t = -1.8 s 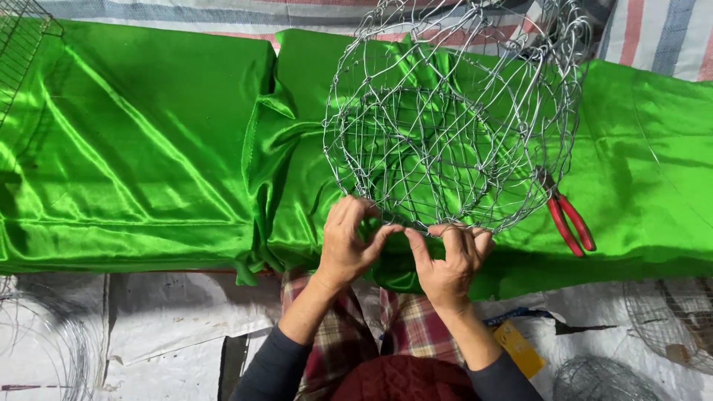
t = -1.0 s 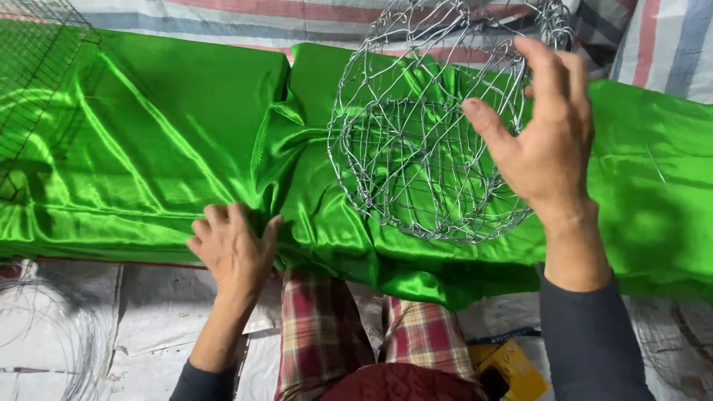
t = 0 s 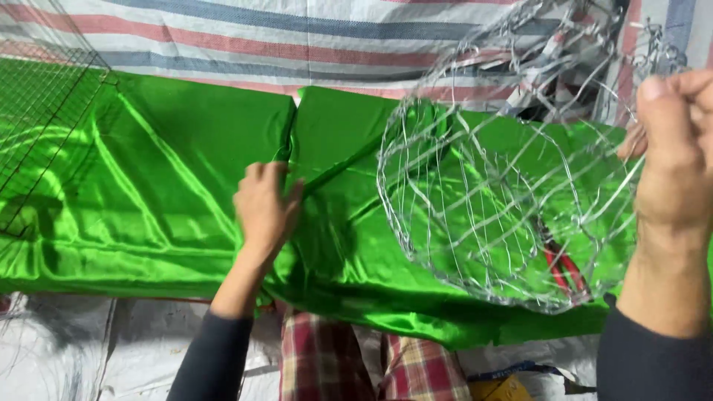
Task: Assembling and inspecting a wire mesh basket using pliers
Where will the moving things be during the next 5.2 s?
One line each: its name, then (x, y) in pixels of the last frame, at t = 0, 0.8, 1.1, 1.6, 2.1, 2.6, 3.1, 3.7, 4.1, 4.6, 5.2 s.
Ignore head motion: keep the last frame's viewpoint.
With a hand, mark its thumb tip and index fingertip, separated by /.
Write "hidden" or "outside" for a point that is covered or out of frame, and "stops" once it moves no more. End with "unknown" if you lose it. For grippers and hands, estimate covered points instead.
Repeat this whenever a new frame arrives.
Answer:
silver wire mesh basket: (524, 162) (462, 169) (449, 157) (455, 185) (462, 158) (438, 161) (443, 172) (441, 177) (439, 171) (438, 169) (442, 165)
left hand: (298, 185)/(284, 170) (308, 105)/(299, 100) (312, 155)/(319, 149) (332, 226)/(325, 197) (297, 87)/(331, 89) (321, 76)/(338, 87) (396, 309)/(388, 292) (438, 300)/(415, 289) (439, 293)/(416, 293) (433, 300)/(408, 299) (321, 196)/(312, 174)
right hand: (660, 88)/(666, 87) (563, 160)/(572, 148) (492, 140)/(509, 138) (583, 183)/(533, 165) (595, 258)/(578, 203) (489, 317)/(527, 259) (479, 293)/(502, 257) (465, 283)/(476, 269) (465, 281)/(477, 273) (486, 271)/(481, 284) (560, 200)/(524, 176)

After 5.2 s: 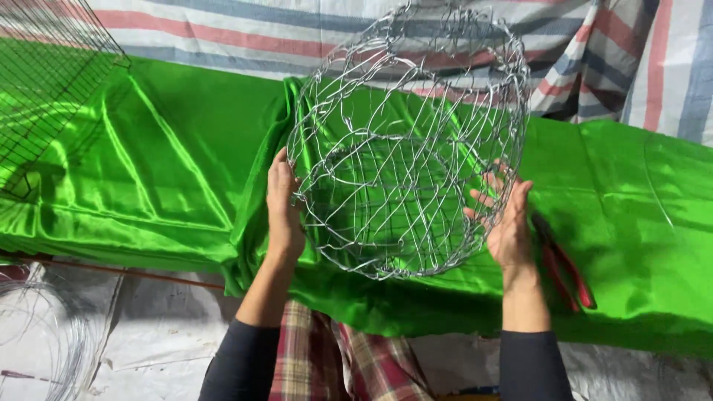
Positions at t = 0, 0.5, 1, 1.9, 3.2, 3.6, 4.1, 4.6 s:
silver wire mesh basket: (409, 143) (421, 141) (417, 159) (426, 160) (428, 160) (424, 152) (441, 146) (440, 155)
left hand: (282, 163)/(284, 149) (284, 92)/(316, 89) (275, 180)/(273, 176) (396, 277)/(377, 261) (373, 280)/(366, 254) (265, 201)/(271, 181) (268, 145)/(290, 127) (300, 135)/(295, 117)
right hand: (529, 181)/(501, 162) (481, 261)/(502, 209) (461, 292)/(492, 272) (408, 278)/(438, 283) (424, 289)/(436, 273) (521, 239)/(548, 211) (561, 230)/(528, 202) (515, 251)/(521, 231)

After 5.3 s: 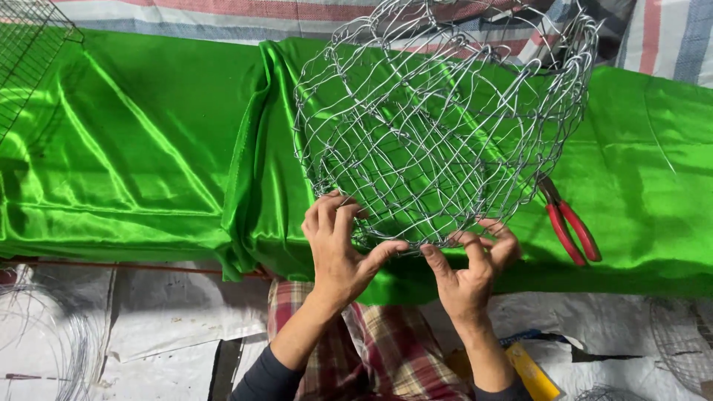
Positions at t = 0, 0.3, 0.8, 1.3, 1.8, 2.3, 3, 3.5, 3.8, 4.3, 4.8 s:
silver wire mesh basket: (441, 125) (438, 119) (433, 126) (424, 119) (431, 126) (428, 127) (431, 127) (426, 128) stops
left hand: (409, 246)/(364, 215) (410, 244)/(364, 216) (314, 151)/(303, 131) (277, 106)/(300, 89) (401, 259)/(373, 216) (392, 259)/(365, 238) (392, 252)/(370, 237) stops
right hand: (421, 248)/(450, 240) (415, 249)/(445, 240) (550, 180)/(514, 160) (484, 228)/(495, 192) (416, 265)/(429, 237) (427, 257)/(443, 244) (431, 253)/(444, 244) (424, 268)/(442, 245) (413, 264)/(440, 248) (427, 261)/(437, 250) (419, 262)/(430, 248)

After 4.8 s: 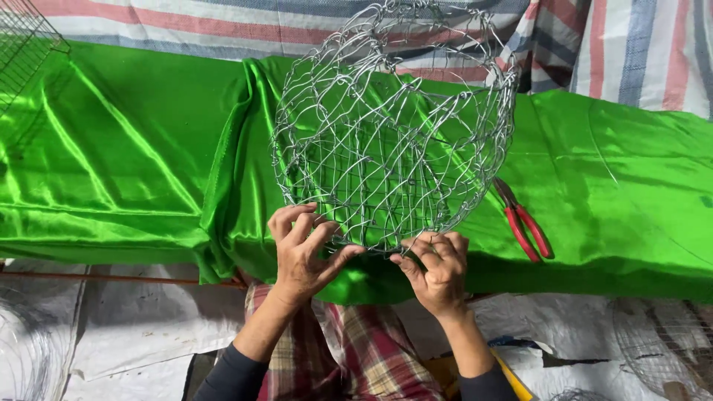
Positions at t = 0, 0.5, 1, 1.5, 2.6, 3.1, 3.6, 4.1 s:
silver wire mesh basket: (393, 131) (395, 134) (407, 122) (407, 130) (397, 128) (397, 122) stops
left hand: (362, 245)/(340, 231) (277, 140)/(277, 125) (290, 78)/(302, 73) (339, 236)/(318, 216) (359, 232)/(342, 218) (365, 223)/(345, 216) (361, 232)/(342, 214) (287, 147)/(284, 123)
right hand: (390, 255)/(400, 243) (502, 173)/(483, 146) (485, 206)/(502, 180) (440, 244)/(483, 222) (369, 237)/(387, 222) (381, 227)/(393, 223) (403, 249)/(414, 240) (519, 171)/(493, 143)

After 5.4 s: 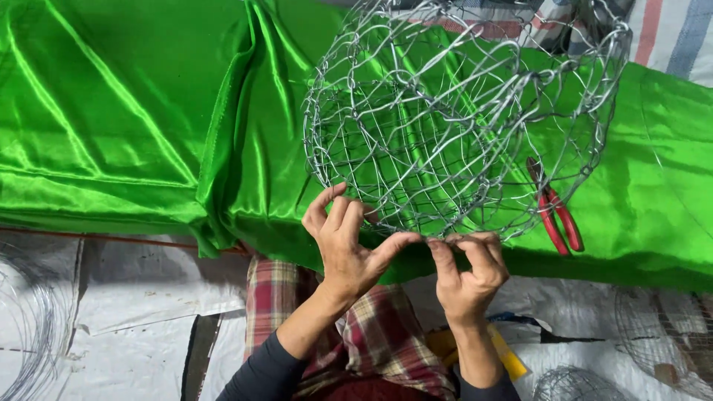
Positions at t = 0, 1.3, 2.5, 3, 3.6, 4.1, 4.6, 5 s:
silver wire mesh basket: (459, 117) (451, 119) (448, 118) (434, 113) (425, 130) (429, 125) (416, 123) (422, 116)
left hand: (423, 236)/(374, 225) (430, 248)/(412, 229) (287, 143)/(279, 123) (277, 62)/(300, 45) (421, 267)/(406, 239) (417, 251)/(409, 244) (410, 251)/(404, 244) (404, 272)/(389, 249)
right hand: (429, 236)/(445, 247) (451, 239)/(457, 236) (583, 192)/(575, 173) (512, 243)/(531, 198) (436, 271)/(461, 235) (431, 248)/(460, 249) (450, 252)/(462, 234) (507, 251)/(518, 233)

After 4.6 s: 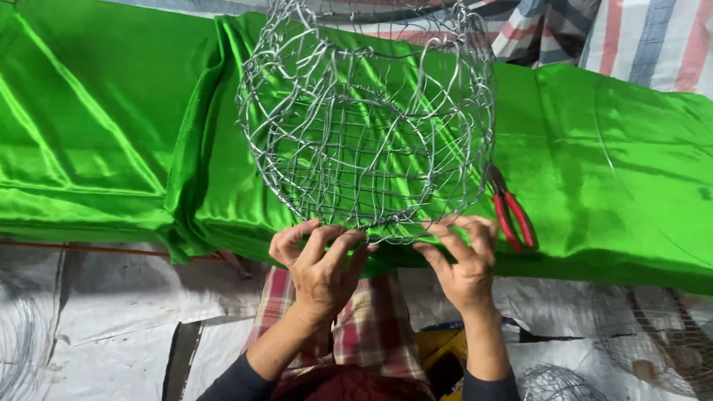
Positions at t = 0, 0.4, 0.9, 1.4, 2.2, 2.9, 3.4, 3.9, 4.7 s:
silver wire mesh basket: (368, 120) (366, 114) (366, 114) (367, 108) (356, 115) (362, 101) (362, 101) (364, 112) (363, 101)
left hand: (372, 243)/(365, 237) (364, 263)/(349, 242) (428, 220)/(374, 178) (411, 216)/(389, 185) (388, 87)/(369, 75) (418, 74)/(379, 89) (419, 68)/(374, 92) (408, 85)/(371, 98) (419, 83)/(378, 84)
right hand: (414, 243)/(423, 225) (461, 239)/(469, 222) (430, 191)/(451, 171) (421, 193)/(447, 172) (392, 116)/(422, 38) (403, 95)/(429, 27) (406, 92)/(435, 22) (418, 76)/(419, 56) (420, 57)/(423, 70)

